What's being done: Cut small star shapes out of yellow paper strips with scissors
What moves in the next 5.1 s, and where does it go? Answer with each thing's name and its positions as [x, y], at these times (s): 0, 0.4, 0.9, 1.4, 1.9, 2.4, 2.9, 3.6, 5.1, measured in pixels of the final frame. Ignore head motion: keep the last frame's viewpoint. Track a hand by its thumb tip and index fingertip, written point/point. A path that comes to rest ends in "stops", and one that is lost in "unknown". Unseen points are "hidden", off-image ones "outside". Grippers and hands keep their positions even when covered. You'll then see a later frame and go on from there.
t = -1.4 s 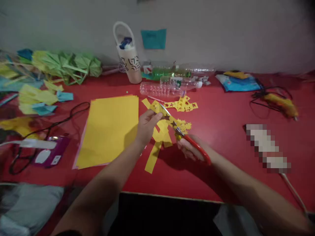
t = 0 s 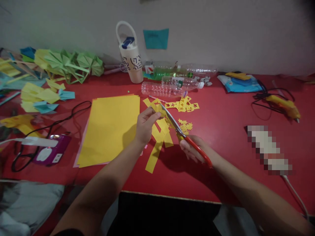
yellow paper strip with star cutouts: [166, 116] [157, 107] stops
left hand: [160, 112]/[160, 117] [155, 107]/[154, 113] [161, 108]/[155, 112] [159, 109]/[153, 114] [158, 111]/[154, 114] [157, 111]/[156, 114] [157, 112]/[156, 114] [156, 113]/[154, 113] [157, 110]/[157, 116]

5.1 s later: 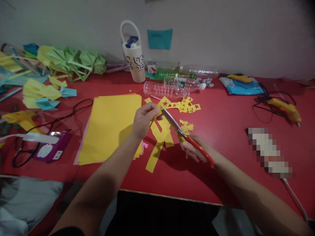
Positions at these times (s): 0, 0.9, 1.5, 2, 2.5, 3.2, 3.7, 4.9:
yellow paper strip with star cutouts: [160, 106] [162, 110] [161, 110] [161, 107] [160, 107] [159, 107] [157, 105] [154, 103]
left hand: [160, 110]/[159, 115] [163, 112]/[160, 118] [163, 112]/[160, 117] [159, 111]/[158, 116] [158, 106]/[156, 110] [158, 108]/[155, 112] [146, 97]/[148, 101] [160, 106]/[155, 114]
right hand: [179, 142]/[185, 150] [177, 140]/[184, 150] [177, 141]/[187, 150] [178, 142]/[187, 150] [177, 142]/[188, 149] [177, 143]/[188, 150] [185, 137]/[189, 151] [178, 143]/[187, 150]

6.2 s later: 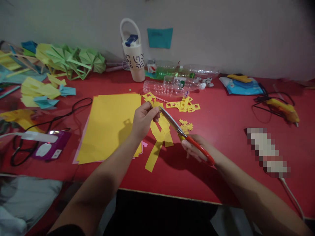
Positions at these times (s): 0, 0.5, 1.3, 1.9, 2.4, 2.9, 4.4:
yellow paper strip with star cutouts: [154, 102] [154, 102] [150, 105] [152, 109] [152, 108] [152, 107] [159, 101]
left hand: [158, 107]/[155, 114] [157, 108]/[155, 114] [159, 109]/[158, 111] [163, 111]/[160, 115] [163, 111]/[159, 113] [160, 111]/[157, 113] [158, 107]/[156, 114]

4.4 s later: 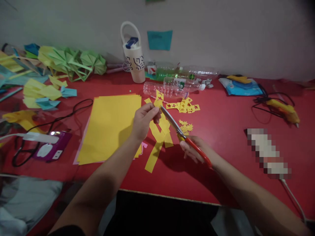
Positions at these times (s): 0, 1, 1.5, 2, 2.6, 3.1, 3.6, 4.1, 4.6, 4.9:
left hand: [158, 108]/[156, 115] [159, 110]/[156, 116] [158, 111]/[157, 115] [158, 111]/[157, 115] [156, 110]/[155, 113] [159, 112]/[153, 116] [161, 114]/[156, 118] [162, 114]/[156, 118] [159, 112]/[154, 115] [157, 109]/[154, 112]

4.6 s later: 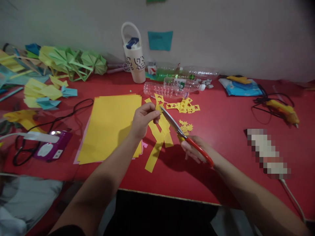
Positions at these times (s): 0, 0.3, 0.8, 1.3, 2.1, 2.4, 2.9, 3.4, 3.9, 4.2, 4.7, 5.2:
yellow paper strip with star cutouts: [159, 102] [163, 101] [166, 105] [167, 109] [168, 110] [167, 110] [167, 111] [167, 111] [167, 108] stops

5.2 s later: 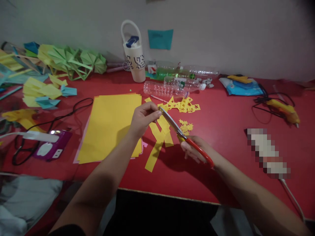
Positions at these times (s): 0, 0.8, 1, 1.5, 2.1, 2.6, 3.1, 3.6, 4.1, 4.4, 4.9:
red-handled scissors: [185, 136] [183, 136] [185, 132] [204, 117] [210, 115] [209, 116] [202, 119] [201, 119] [198, 121] stops
yellow paper strip with star cutouts: [167, 106] [167, 107] [163, 110] [177, 108] [191, 112] [189, 114] [186, 119] stops
left hand: [162, 113]/[157, 115] [162, 112]/[157, 113] [159, 112]/[155, 113] [169, 113]/[167, 115] [183, 123]/[180, 126] [184, 123]/[182, 124] [161, 125]/[163, 120] [162, 124]/[161, 121] [166, 120]/[167, 121] [162, 120]/[164, 120] [153, 130]/[151, 128]
right hand: [175, 142]/[186, 150] [172, 140]/[185, 148] [175, 137]/[185, 145] [195, 118]/[197, 132] [201, 113]/[199, 126] [198, 115]/[200, 128] [189, 119]/[196, 130] [188, 121]/[195, 131] [185, 124]/[193, 133] stops

